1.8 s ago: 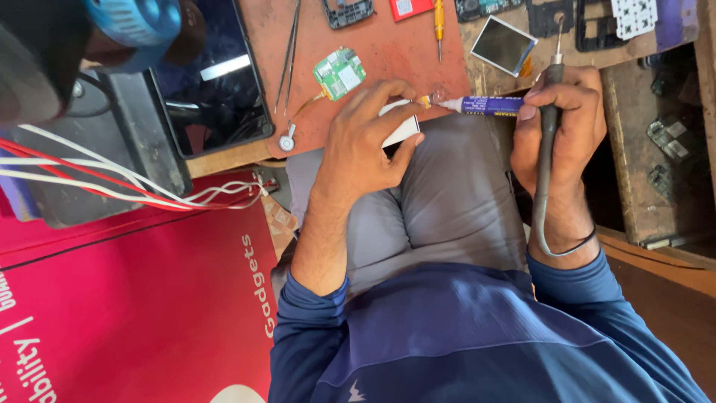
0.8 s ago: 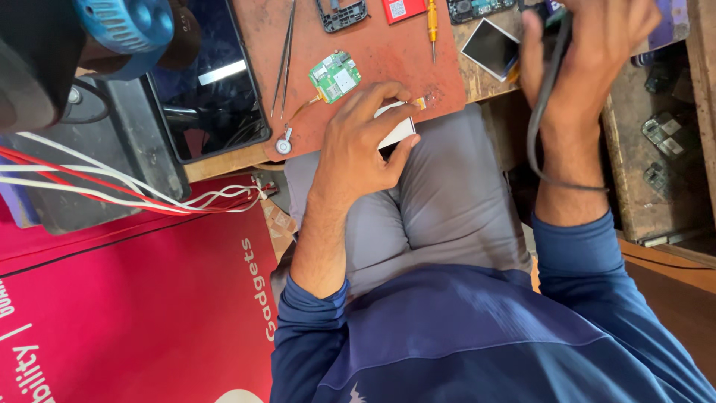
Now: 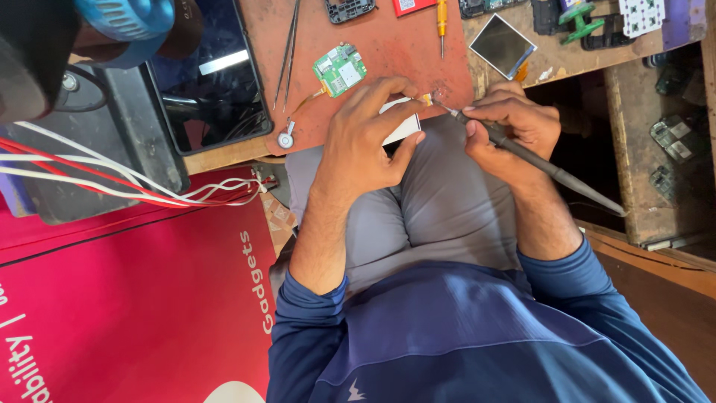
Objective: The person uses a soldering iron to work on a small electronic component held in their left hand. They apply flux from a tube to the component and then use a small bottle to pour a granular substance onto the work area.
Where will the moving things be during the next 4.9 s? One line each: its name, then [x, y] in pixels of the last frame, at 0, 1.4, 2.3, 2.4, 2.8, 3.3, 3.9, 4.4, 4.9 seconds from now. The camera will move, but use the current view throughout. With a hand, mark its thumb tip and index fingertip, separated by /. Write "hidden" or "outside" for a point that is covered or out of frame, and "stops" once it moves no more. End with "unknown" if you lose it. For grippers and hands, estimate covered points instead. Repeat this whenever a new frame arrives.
grey soldering iron: [526, 154] [522, 154] [523, 155] [523, 155] [525, 160] [525, 160] [526, 155] [539, 154] [620, 148]
right hand: [469, 121]/[471, 111] [466, 119]/[466, 107] [466, 117]/[467, 105] [467, 120]/[467, 108] [470, 122]/[468, 112] [471, 123]/[469, 113] [473, 112]/[475, 103] [491, 107]/[496, 101] [597, 98]/[595, 94]

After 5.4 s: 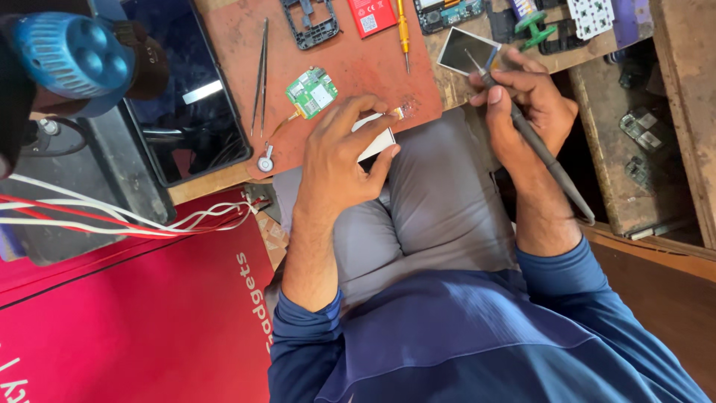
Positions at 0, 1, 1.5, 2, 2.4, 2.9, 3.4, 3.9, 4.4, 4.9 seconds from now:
grey soldering iron: [530, 135] [543, 142] [544, 140] [543, 141] [542, 141] [494, 170] [487, 169] [478, 172] [476, 174] [487, 171]
right hand: [493, 78]/[496, 72] [508, 88]/[511, 82] [506, 91]/[502, 90] [507, 94]/[501, 91] [499, 90]/[502, 88] [435, 141]/[436, 128] [429, 139]/[429, 130] [427, 143]/[429, 133] [425, 145]/[426, 135] [431, 137]/[432, 131]

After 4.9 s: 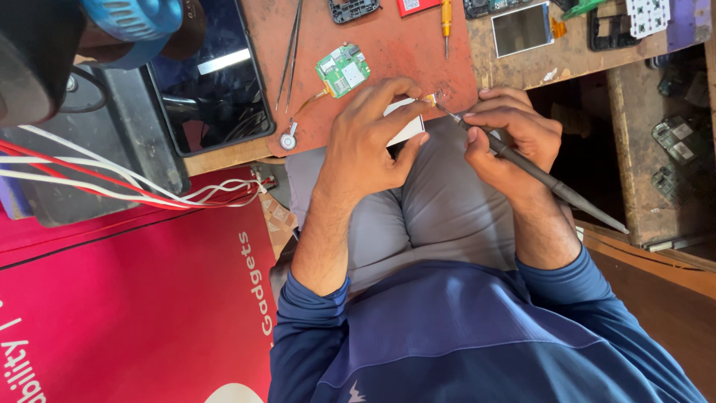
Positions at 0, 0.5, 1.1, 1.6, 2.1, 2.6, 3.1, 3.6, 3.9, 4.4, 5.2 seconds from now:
grey soldering iron: [528, 167] [530, 167] [528, 165] [528, 166] [526, 166] [528, 167] [540, 153] [542, 154] [536, 154] stops
right hand: [471, 127]/[473, 120] [472, 125]/[475, 116] [472, 123]/[473, 117] [474, 124]/[474, 116] [474, 125]/[474, 117] [476, 125]/[476, 117] [483, 115]/[482, 111] [477, 117]/[481, 112] stops

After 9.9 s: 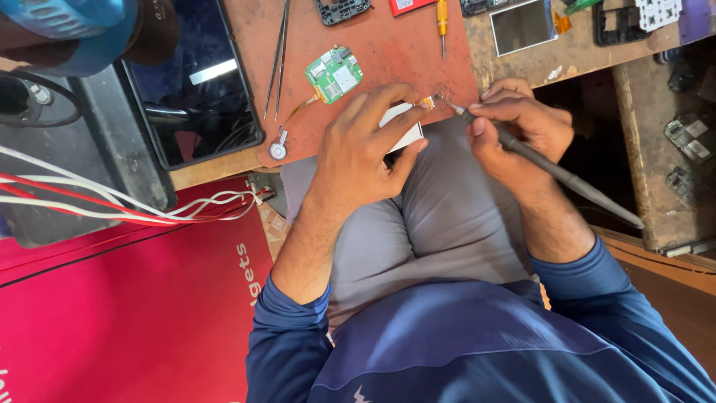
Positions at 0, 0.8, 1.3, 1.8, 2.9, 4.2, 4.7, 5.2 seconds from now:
grey soldering iron: [539, 160] [549, 141] [566, 138] [569, 130] hidden [567, 126] [562, 130] [561, 129]
flux syringe with green plunger: [583, 2] [583, 2] [583, 2] [583, 2] hidden [501, 109] stops
right hand: [477, 113]/[480, 108] [494, 100]/[495, 88] [499, 100]/[501, 90] [517, 82]/[516, 79] unknown

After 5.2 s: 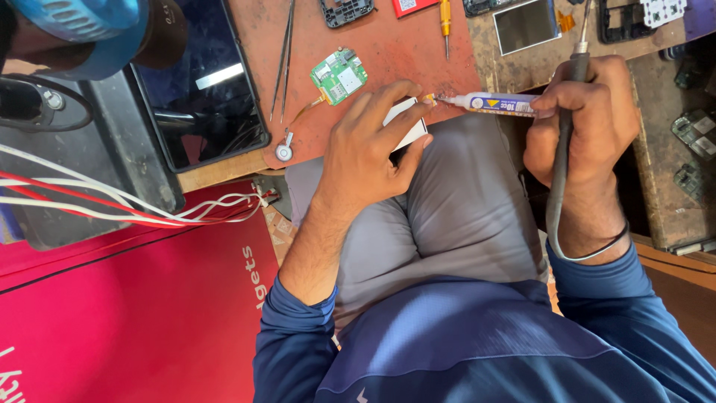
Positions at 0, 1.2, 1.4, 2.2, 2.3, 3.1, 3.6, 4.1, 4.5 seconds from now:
grey soldering iron: [566, 125] [570, 125] [615, 121] [611, 64] [590, 98] [545, 148] stops
flux syringe with green plunger: [502, 104] [506, 109] [541, 93] [592, 12] stops
right hand: [549, 98]/[551, 99] [556, 102]/[557, 99] [589, 92]/[597, 84] [576, 49]/[591, 27] [558, 67]/[567, 41] [476, 118]/[477, 108] stops

